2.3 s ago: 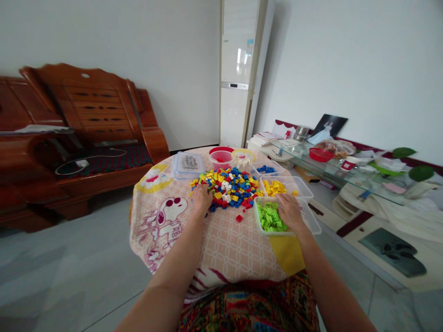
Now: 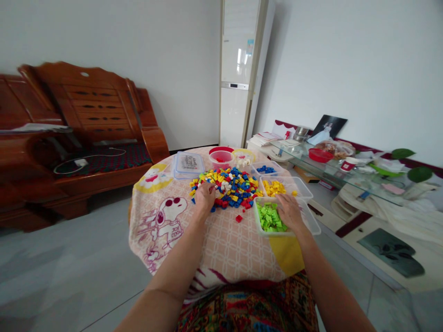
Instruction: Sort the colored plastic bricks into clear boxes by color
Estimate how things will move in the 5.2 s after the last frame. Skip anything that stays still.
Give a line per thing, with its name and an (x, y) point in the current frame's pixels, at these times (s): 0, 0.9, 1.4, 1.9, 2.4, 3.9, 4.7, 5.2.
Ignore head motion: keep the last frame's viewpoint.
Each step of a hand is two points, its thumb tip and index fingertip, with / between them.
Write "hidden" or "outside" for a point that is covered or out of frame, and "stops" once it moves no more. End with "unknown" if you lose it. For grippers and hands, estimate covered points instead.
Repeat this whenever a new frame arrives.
left hand: (213, 189)/(216, 186) (216, 187)/(218, 186) (258, 210)/(266, 203) (210, 191)/(213, 188) (210, 196)/(214, 193) (207, 197)/(210, 195) (216, 187)/(217, 185) (258, 208)/(264, 203)

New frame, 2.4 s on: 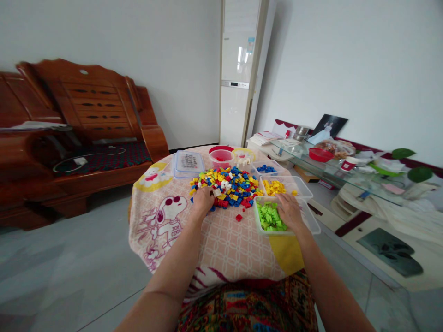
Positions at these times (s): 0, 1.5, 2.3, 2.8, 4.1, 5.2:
left hand: (210, 195)/(214, 193) (207, 196)/(210, 195) (216, 186)/(217, 184) (258, 207)/(265, 202) (202, 194)/(204, 193) (261, 210)/(265, 209)

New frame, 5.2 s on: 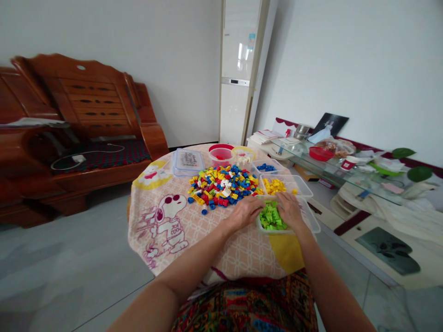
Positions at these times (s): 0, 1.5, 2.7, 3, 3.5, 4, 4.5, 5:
left hand: (261, 209)/(265, 208) (195, 189)/(196, 187) (212, 190)/(211, 191) (213, 192)/(212, 193) (226, 188)/(227, 187) (263, 212)/(269, 208) (210, 190)/(211, 191) (209, 191)/(210, 191)

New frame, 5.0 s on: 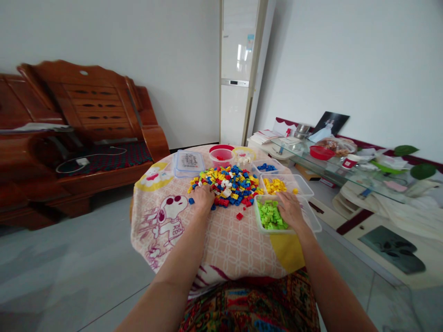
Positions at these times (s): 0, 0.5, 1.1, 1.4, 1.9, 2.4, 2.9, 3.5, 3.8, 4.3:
bunch of green bricks: (271, 216) (271, 216) (271, 216) (271, 216) (267, 216) (281, 217) (275, 216) stops
white brick: hidden hidden hidden hidden hidden hidden (226, 191) (236, 178) (243, 158) hidden
left hand: (210, 191)/(211, 192) (239, 193)/(242, 192) (260, 209)/(262, 206) (259, 210)/(260, 210) (259, 210)/(259, 211) (258, 210)/(258, 211) (192, 179)/(194, 174) (186, 188)/(188, 184) stops
right hand: (279, 205)/(275, 194) (280, 205)/(275, 194) (280, 203)/(274, 192) (281, 198)/(275, 194) (262, 218)/(257, 213) (279, 210)/(274, 208) (228, 194)/(228, 194) (237, 178)/(235, 179) (245, 159)/(241, 159) (228, 182)/(229, 183)

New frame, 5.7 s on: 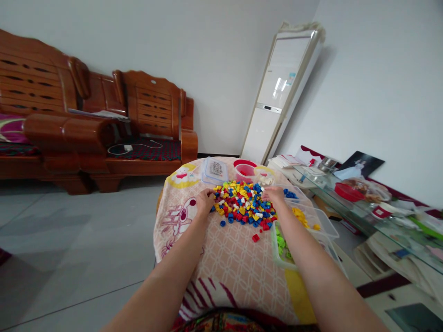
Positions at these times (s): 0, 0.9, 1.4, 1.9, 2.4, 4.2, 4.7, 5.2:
white brick: hidden hidden hidden hidden hidden hidden (234, 207) (260, 194)
right hand: (261, 189)/(262, 187) (261, 218)/(258, 219) (263, 202)/(264, 202) (259, 192)/(257, 191) (240, 211)/(242, 214) unknown

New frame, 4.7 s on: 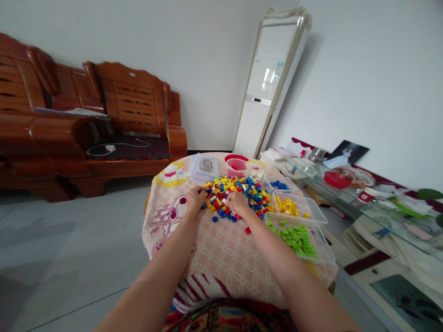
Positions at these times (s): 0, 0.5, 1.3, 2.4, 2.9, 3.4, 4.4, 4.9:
white brick: (226, 201) (251, 186) hidden hidden hidden hidden hidden hidden
white brick: hidden hidden hidden (232, 196) (232, 196) (232, 197) (253, 174) hidden
left hand: (202, 192)/(206, 190) (203, 192)/(206, 190) (203, 193)/(206, 190) (203, 193)/(206, 190) (203, 193)/(207, 190) (203, 193)/(207, 190) (203, 193)/(207, 191) (211, 196)/(217, 186)
right hand: (228, 202)/(228, 205) (250, 188)/(250, 187) (246, 197)/(242, 197) (246, 189)/(248, 190) (238, 191)/(235, 191) (233, 200)/(228, 198) (252, 172)/(253, 167) (225, 206)/(219, 202)

